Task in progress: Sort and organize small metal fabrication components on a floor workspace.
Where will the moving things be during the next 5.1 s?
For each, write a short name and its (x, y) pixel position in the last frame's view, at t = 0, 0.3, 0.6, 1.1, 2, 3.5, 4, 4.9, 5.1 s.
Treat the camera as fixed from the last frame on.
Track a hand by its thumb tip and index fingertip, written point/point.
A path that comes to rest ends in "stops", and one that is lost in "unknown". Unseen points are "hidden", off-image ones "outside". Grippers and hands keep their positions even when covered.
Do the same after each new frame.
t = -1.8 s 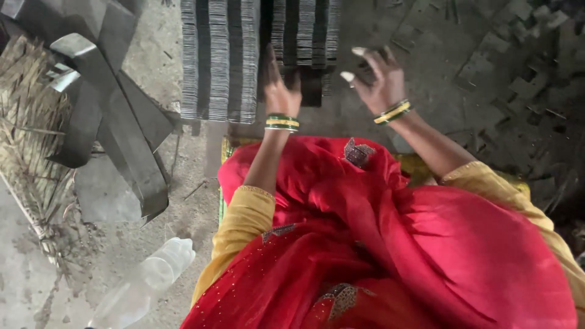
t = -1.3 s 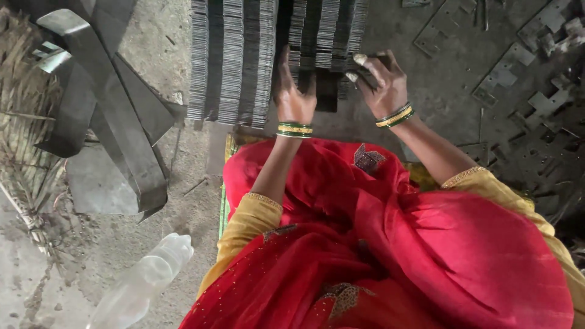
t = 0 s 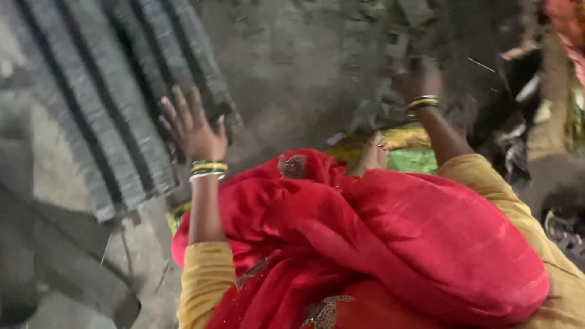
long bent metal rod: hidden (468, 60) (460, 33) (433, 21) outside outside (335, 33) (330, 26) outside
right hand: (397, 76)/(410, 65) (457, 100)/(474, 106) (451, 83)/(468, 79) outside (379, 63)/(402, 45) (321, 25)/(325, 26) (394, 73)/(392, 66) (385, 70)/(383, 53) (374, 33)/(383, 21)

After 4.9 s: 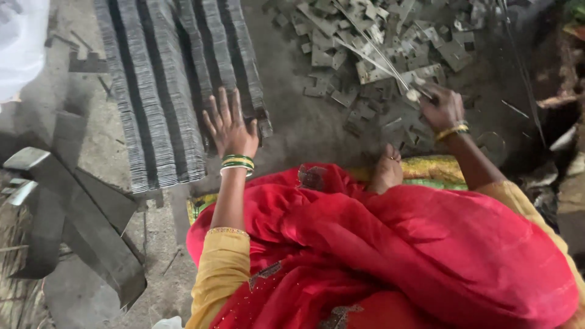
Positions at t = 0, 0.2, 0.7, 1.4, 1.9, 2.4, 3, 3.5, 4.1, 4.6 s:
long bent metal rod: (375, 53) (409, 24) (407, 78) (409, 92) hidden hidden hidden hidden hidden hidden
small stack of notched metal plates: hidden hidden hidden hidden hidden hidden hidden (327, 127) (341, 128) (345, 131)
left hand: (256, 121)/(233, 88) (256, 120)/(233, 87) (259, 120)/(235, 87) (282, 118)/(267, 91) (343, 135)/(337, 121) (354, 114)/(352, 113) (340, 104)/(347, 110) (319, 109)/(321, 106) (334, 110)/(337, 109) (346, 114)/(348, 116)
right hand: (425, 99)/(425, 83) (418, 63)/(428, 53) (414, 155)/(420, 141) (411, 160)/(417, 151) (467, 143)/(482, 124) (400, 82)/(402, 60) (398, 81)/(392, 61) (394, 78)/(386, 67) (408, 116)/(453, 92) (414, 107)/(429, 91)

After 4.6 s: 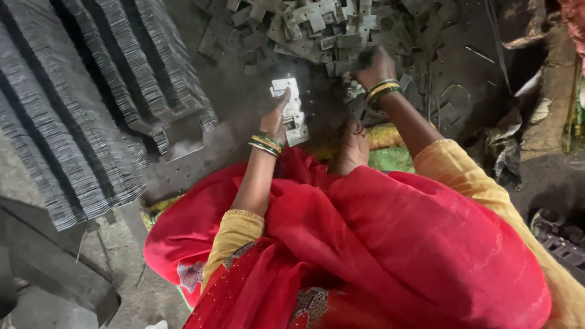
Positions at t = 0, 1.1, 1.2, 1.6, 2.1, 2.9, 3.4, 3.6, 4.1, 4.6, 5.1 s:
small stack of notched metal plates: (291, 111) (289, 121) (294, 123) (304, 107) (296, 107) (287, 105) (283, 111) (280, 107) (277, 108) (271, 103) (275, 107)
left hand: (286, 92)/(292, 92) (283, 116)/(291, 99) (286, 123)/(292, 106) (276, 83)/(300, 90) (272, 74)/(302, 77) (254, 78)/(277, 74) (258, 82)/(277, 85) (253, 82)/(280, 83) (253, 82)/(278, 84) (224, 102)/(250, 87) (229, 89)/(252, 82)
right hand: (361, 69)/(374, 48) (355, 92)/(359, 93) (359, 91)/(363, 93) (355, 90)/(356, 71) (371, 30)/(389, 20) (325, 24)/outside (324, 20)/outside (314, 33)/(299, 24) (334, 22)/(327, 0) (332, 34)/(330, 5) (316, 45)/(315, 22)

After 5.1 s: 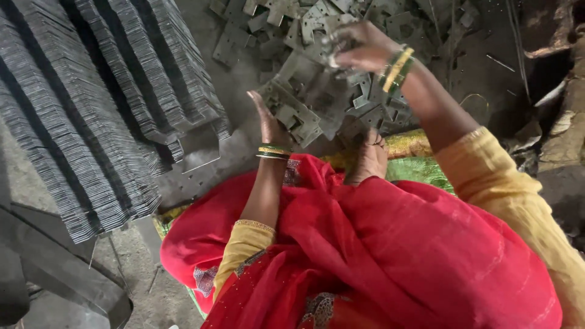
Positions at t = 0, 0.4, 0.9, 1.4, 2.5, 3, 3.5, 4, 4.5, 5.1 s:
small stack of notched metal plates: (291, 112) (286, 112) (285, 109) (280, 103) (284, 112) (292, 113) (286, 111) (291, 116) (300, 123) (300, 122)
left hand: (246, 95)/(268, 87) (235, 116)/(257, 93) (266, 93)/(276, 94) (282, 100)/(267, 108) (251, 91)/(279, 86) (261, 97)/(279, 89) (239, 106)/(272, 86) (270, 95)/(293, 94) (276, 101)/(288, 95) (284, 100)/(302, 101)
right hand: (336, 52)/(335, 29) (352, 26)/(337, 5) (323, 79)/(313, 81) (330, 55)/(324, 35) (371, 75)/(383, 58) (354, 71)/(359, 47) (338, 64)/(324, 42) (360, 65)/(346, 42) (335, 71)/(321, 52) (371, 27)/(364, 15)

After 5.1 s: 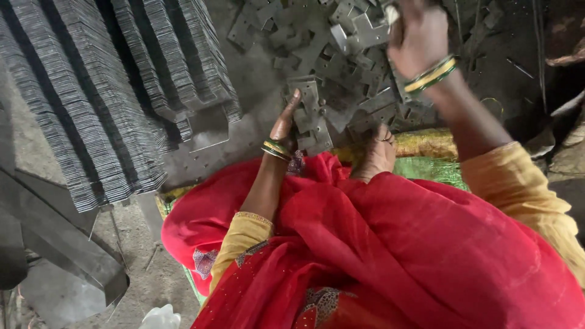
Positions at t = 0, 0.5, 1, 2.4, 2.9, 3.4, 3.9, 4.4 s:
small stack of notched metal plates: (309, 115) (301, 119) (282, 113) (291, 124) (291, 120) (299, 124) (295, 113) (291, 118)
left hand: (295, 91)/(312, 94) (296, 97)/(307, 100) (249, 89)/(273, 84) (281, 109)/(281, 99) (261, 99)/(288, 94) (281, 112)/(281, 108) (283, 104)/(291, 98) (267, 102)/(293, 96)
right hand: (391, 24)/(385, 11) (294, 22)/(308, 6) (293, 25)/(294, 15) (292, 36)/outside (295, 69)/(297, 62) (335, 17)/outside (358, 83)/(351, 62) (351, 91)/(343, 77)

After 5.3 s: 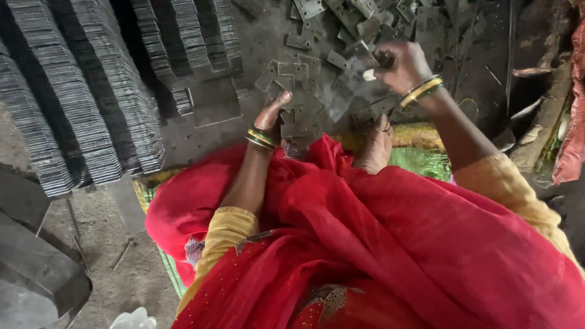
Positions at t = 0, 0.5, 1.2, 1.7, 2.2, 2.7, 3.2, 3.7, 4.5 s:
small stack of notched metal plates: (294, 110) (294, 107) (292, 108) (293, 107) (295, 111) (291, 115) (328, 132) (307, 106) (309, 97)
notched metal hinge plate: hidden hidden hidden hidden hidden (340, 69) (393, 87) hidden hidden
left hand: (287, 94)/(296, 93) (278, 94)/(293, 92) (267, 95)/(280, 89) (272, 94)/(286, 88) (268, 99)/(288, 95) (275, 109)/(284, 105) (310, 136)/(326, 127) (304, 103)/(304, 94) (303, 102)/(293, 79)
right hand: (370, 67)/(371, 54) (367, 82)/(361, 70) (366, 83)/(375, 51) (337, 80)/(345, 65) (324, 100)/(318, 86) (361, 61)/(357, 47) (395, 68)/(394, 57) (309, 89)/(295, 26) (305, 113)/(309, 72)

